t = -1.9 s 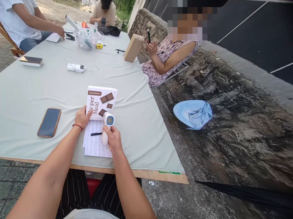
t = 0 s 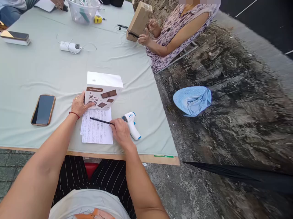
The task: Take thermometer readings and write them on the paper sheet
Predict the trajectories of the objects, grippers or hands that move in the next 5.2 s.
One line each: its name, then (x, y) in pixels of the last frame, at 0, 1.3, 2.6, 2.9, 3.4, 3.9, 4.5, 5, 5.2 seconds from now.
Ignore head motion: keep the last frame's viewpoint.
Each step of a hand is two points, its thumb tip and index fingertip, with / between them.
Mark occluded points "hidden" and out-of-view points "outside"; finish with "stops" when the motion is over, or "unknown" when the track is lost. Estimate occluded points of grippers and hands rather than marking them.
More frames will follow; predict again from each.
white and blue infrared thermometer: (131, 125) (131, 125) (131, 125) (131, 125) (131, 125) (131, 125) (130, 121) (120, 109) (114, 98)
black pen: (102, 121) (122, 144) (124, 144) (123, 144) (123, 144) (108, 131) (94, 118) stops
left hand: (95, 102)/(90, 95) (97, 104)/(90, 95) (97, 105)/(90, 96) (97, 104)/(90, 96) (97, 105)/(90, 96) (92, 97)/(89, 95) (88, 96)/(85, 92) stops
right hand: (112, 124)/(110, 124) (109, 139)/(108, 140) (110, 139)/(109, 140) (111, 140)/(109, 141) (111, 139)/(110, 141) (115, 126)/(111, 121) (126, 124)/(132, 118) (115, 111)/(116, 113) (110, 102)/(109, 105)

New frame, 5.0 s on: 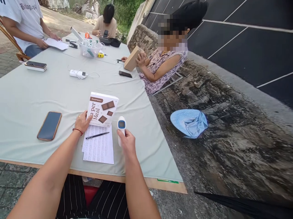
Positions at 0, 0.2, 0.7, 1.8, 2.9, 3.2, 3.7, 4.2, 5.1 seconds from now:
white and blue infrared thermometer: (121, 128) (116, 119) (111, 115) (111, 116) (133, 147) (132, 147) (123, 141) (131, 145) (131, 145)
black pen: (98, 135) (98, 135) (98, 135) (98, 135) (98, 135) (98, 135) (98, 135) (98, 135) (117, 146)
right hand: (117, 130)/(118, 132) (112, 121)/(112, 124) (106, 117)/(105, 117) (106, 117)/(105, 118) (124, 148)/(120, 146) (123, 149)/(119, 146) (120, 145)/(123, 140) (110, 140)/(107, 132) (108, 141)/(107, 143)

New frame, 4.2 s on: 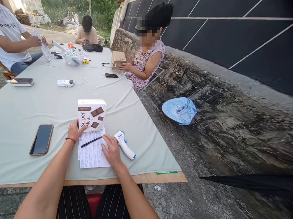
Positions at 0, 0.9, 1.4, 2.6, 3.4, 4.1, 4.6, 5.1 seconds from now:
black pen: (92, 141) (112, 149) (124, 154) (126, 173) (122, 170) stops
right hand: (105, 143)/(101, 136) (104, 145)/(104, 147) (108, 150)/(109, 149) (110, 164)/(110, 166) stops

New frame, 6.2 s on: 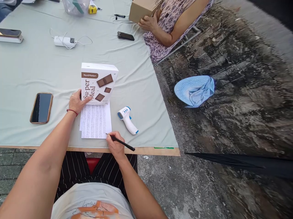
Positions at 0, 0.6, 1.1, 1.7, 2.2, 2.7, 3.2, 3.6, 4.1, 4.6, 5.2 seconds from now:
white and blue infrared thermometer: (128, 120) (128, 120) (128, 120) (125, 116) (117, 105) (106, 91) (106, 92) (105, 92) (110, 104) (123, 115) (122, 116)
black pen: (121, 142) (114, 139) (98, 117) stops
right hand: (109, 134)/(109, 137) (112, 127)/(108, 124) (106, 118)/(106, 112) (122, 120)/(127, 115) (114, 109)/(112, 110) (105, 96)/(104, 102) (103, 96)/(100, 99) (102, 96)/(100, 98) (105, 110)/(106, 110) (116, 120)/(116, 120) (115, 122)/(114, 121)

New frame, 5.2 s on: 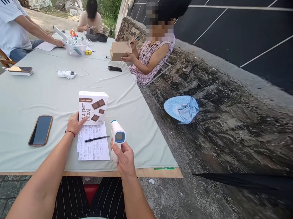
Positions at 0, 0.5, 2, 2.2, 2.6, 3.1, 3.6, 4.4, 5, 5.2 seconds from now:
white and blue infrared thermometer: (117, 138) (124, 137) (126, 143) stops
black pen: (97, 139) (97, 139) (127, 157) (125, 159) (122, 163) stops
right hand: (112, 144)/(111, 142) (120, 140)/(125, 136) (112, 152)/(112, 152) (110, 153)/(110, 153) (107, 157)/(107, 159) stops

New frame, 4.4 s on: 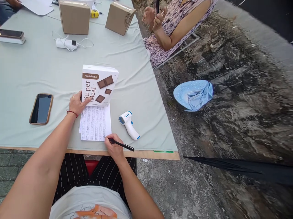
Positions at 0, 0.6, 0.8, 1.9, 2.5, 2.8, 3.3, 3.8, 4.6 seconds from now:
white and blue infrared thermometer: (129, 125) (129, 125) (129, 125) (129, 125) (129, 125) (129, 125) (129, 125) (128, 121) (94, 112)
black pen: (120, 144) (121, 144) (121, 143) (121, 144) (122, 144) (122, 144) (101, 125) (99, 120) (99, 120)
white Super Meal box: (99, 86) (100, 86) (100, 86) (100, 85) (100, 85) (100, 85) (101, 88) (98, 87) (86, 93)
left hand: (91, 97)/(86, 95) (91, 97)/(87, 95) (91, 97)/(87, 95) (91, 97)/(87, 95) (92, 97)/(87, 95) (92, 97)/(87, 95) (93, 99)/(88, 96) (90, 97)/(86, 96) (79, 101)/(77, 98)
right hand: (107, 138)/(107, 141) (108, 138)/(108, 140) (108, 138)/(107, 140) (108, 138)/(109, 141) (109, 138)/(109, 140) (110, 138)/(110, 140) (110, 124)/(109, 119) (124, 124)/(130, 121) (91, 115)/(91, 120)

